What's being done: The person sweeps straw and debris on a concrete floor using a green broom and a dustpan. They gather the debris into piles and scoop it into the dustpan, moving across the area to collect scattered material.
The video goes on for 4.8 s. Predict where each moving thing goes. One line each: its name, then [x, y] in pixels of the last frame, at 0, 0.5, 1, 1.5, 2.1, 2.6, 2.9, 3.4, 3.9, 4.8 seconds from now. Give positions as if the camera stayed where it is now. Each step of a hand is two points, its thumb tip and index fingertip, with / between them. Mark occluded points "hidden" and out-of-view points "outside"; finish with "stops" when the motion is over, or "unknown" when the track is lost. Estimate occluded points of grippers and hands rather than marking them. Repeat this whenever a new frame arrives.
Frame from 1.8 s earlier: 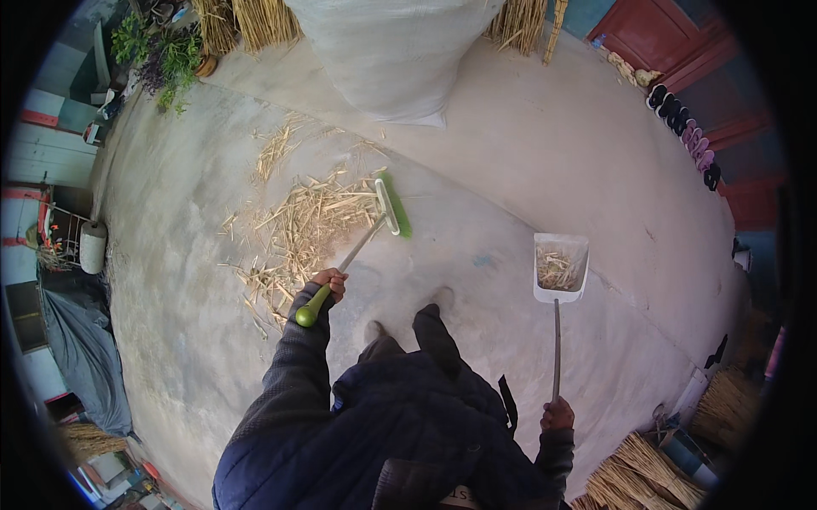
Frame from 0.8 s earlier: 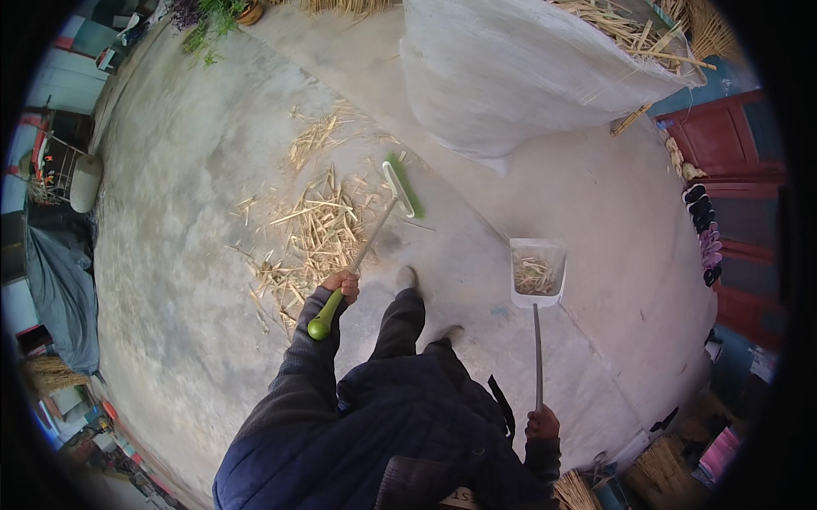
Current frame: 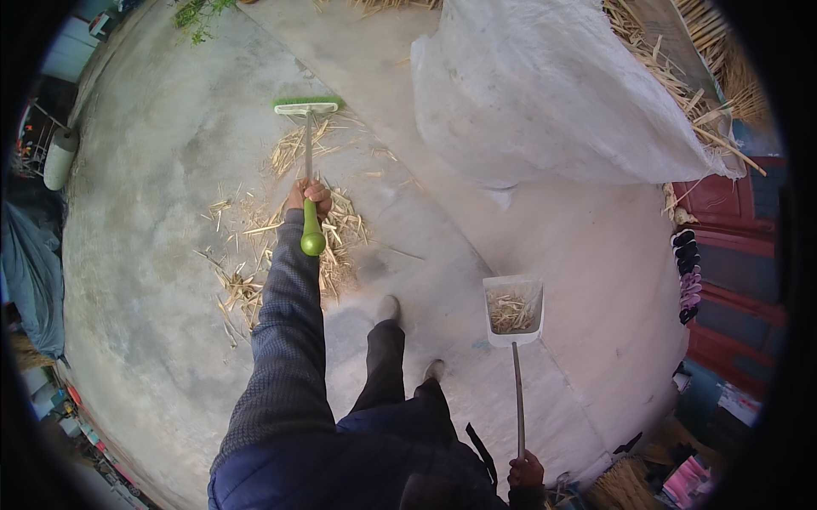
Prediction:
green broom: [309, 150] [332, 271] [322, 160] [374, 263] [298, 166] [330, 175] [316, 214] [369, 58] [318, 103] [346, 159]
white long-handled dustpan: [513, 315] [494, 303] [498, 288] [510, 304] [519, 265] [494, 252] [486, 235] [502, 233] [492, 233] [501, 233]
pile of straw debris: [325, 242] [290, 252] [301, 230] [301, 230] [301, 230] [301, 230] [289, 229] [303, 240] stops
left hand: [310, 181]/[313, 187] [319, 329]/[323, 341] [317, 217]/[322, 228] [352, 320]/[355, 335] [296, 218]/[303, 227] [328, 231]/[332, 240] [302, 276]/[305, 292] [362, 101]/[364, 112] [310, 156]/[312, 177] [361, 216]/[365, 230]
right hand: [520, 459]/[521, 454] [523, 444]/[520, 438] [522, 445]/[521, 436] [530, 439]/[528, 436] [550, 412]/[548, 407] [543, 405]/[543, 404] [548, 394]/[546, 390] [543, 398]/[543, 391] [537, 393]/[536, 387] [565, 381]/[561, 372]

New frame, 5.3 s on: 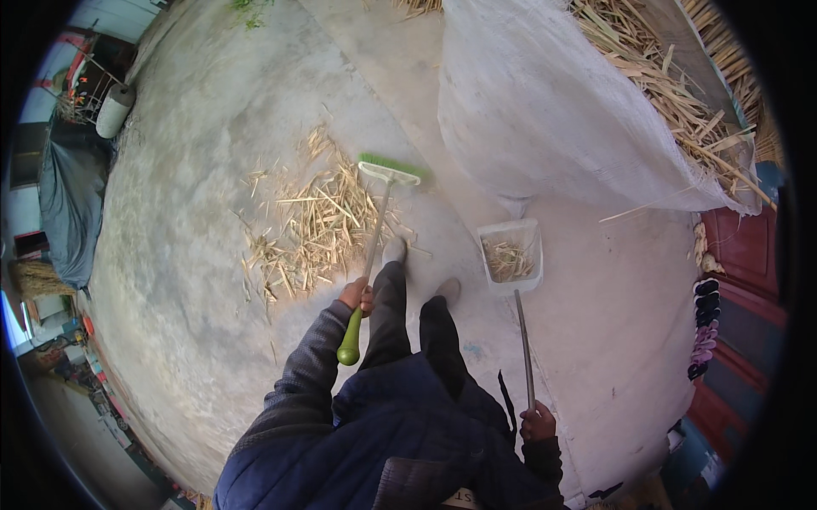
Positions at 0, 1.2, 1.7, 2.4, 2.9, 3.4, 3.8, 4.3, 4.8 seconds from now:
green broom: [378, 229] [390, 281] [321, 293] [398, 327] [298, 295] [283, 225] [246, 246] [272, 165] [256, 257]
white long-handled dustpan: [511, 260] [501, 292] [491, 296] [536, 319] [469, 277] [418, 241] [385, 222] [394, 236] [374, 231]
pile of straw debris: [322, 219] [322, 219] [300, 234] [296, 247] [272, 245] [265, 228] [250, 231] [252, 219] [246, 240]
left hand: [369, 277]/[369, 288] [364, 324]/[358, 334] [310, 338]/[307, 350] [374, 361]/[366, 370] [290, 337]/[287, 350] [281, 260]/[279, 269] [238, 289]/[239, 300] [269, 196]/[269, 204] [253, 298]/[255, 308]
right hand: [530, 411]/[530, 402] [486, 438]/[490, 428] [491, 434]/[492, 428] [524, 442]/[524, 439] [496, 420]/[496, 412] [448, 401]/[452, 390] [432, 374]/[437, 364] [412, 393]/[420, 382] [420, 376]/[421, 368]

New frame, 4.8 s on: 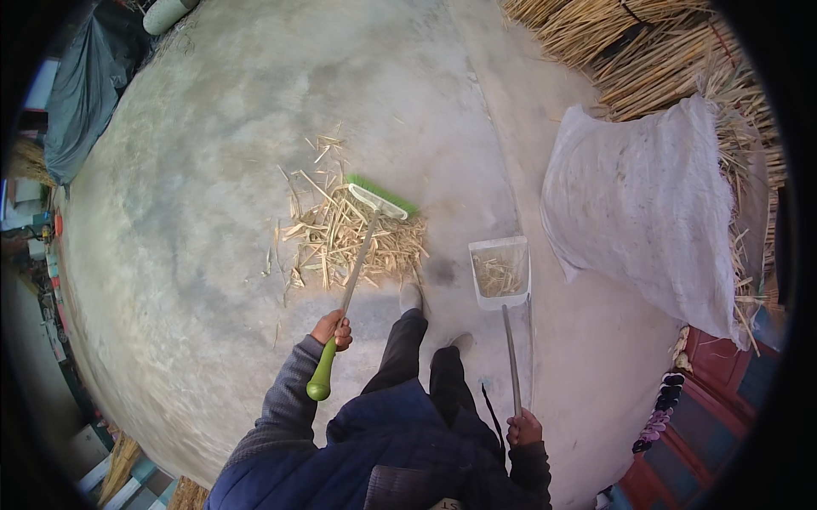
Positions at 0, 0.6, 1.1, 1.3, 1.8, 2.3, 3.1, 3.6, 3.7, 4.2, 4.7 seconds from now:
green broom: [360, 260] [419, 195] [392, 275] [428, 272] [373, 286] [351, 305] [333, 290] [365, 323] [362, 329] [346, 381] [416, 325]
white long-handled dustpan: [500, 275] [517, 286] [519, 282] [519, 284] [493, 275] [467, 251] [430, 251] [424, 256] [423, 254] [427, 240] [437, 237]
pile of straw debris: [350, 233] [363, 230] [358, 239] [356, 241] [354, 239] [353, 257] [340, 260] [358, 290] [354, 294] [358, 294] [390, 264]
left hand: [342, 307]/[345, 321] [403, 235]/[404, 247] [366, 328]/[367, 343] [392, 321]/[390, 335] [345, 339]/[340, 352] [341, 382]/[345, 398] [355, 344]/[354, 345] [363, 380]/[359, 379] [363, 388]/[358, 387] [387, 423]/[386, 429] [456, 372]/[454, 373]
right hand: [518, 420]/[516, 412] [519, 428]/[520, 419] [527, 418]/[526, 410] [531, 415]/[531, 408] [531, 385]/[529, 380] [539, 310]/[535, 311] [508, 275]/[515, 269] [482, 265]/[492, 261] [483, 267]/[491, 260] [492, 249]/[493, 239] [494, 245]/[499, 235]

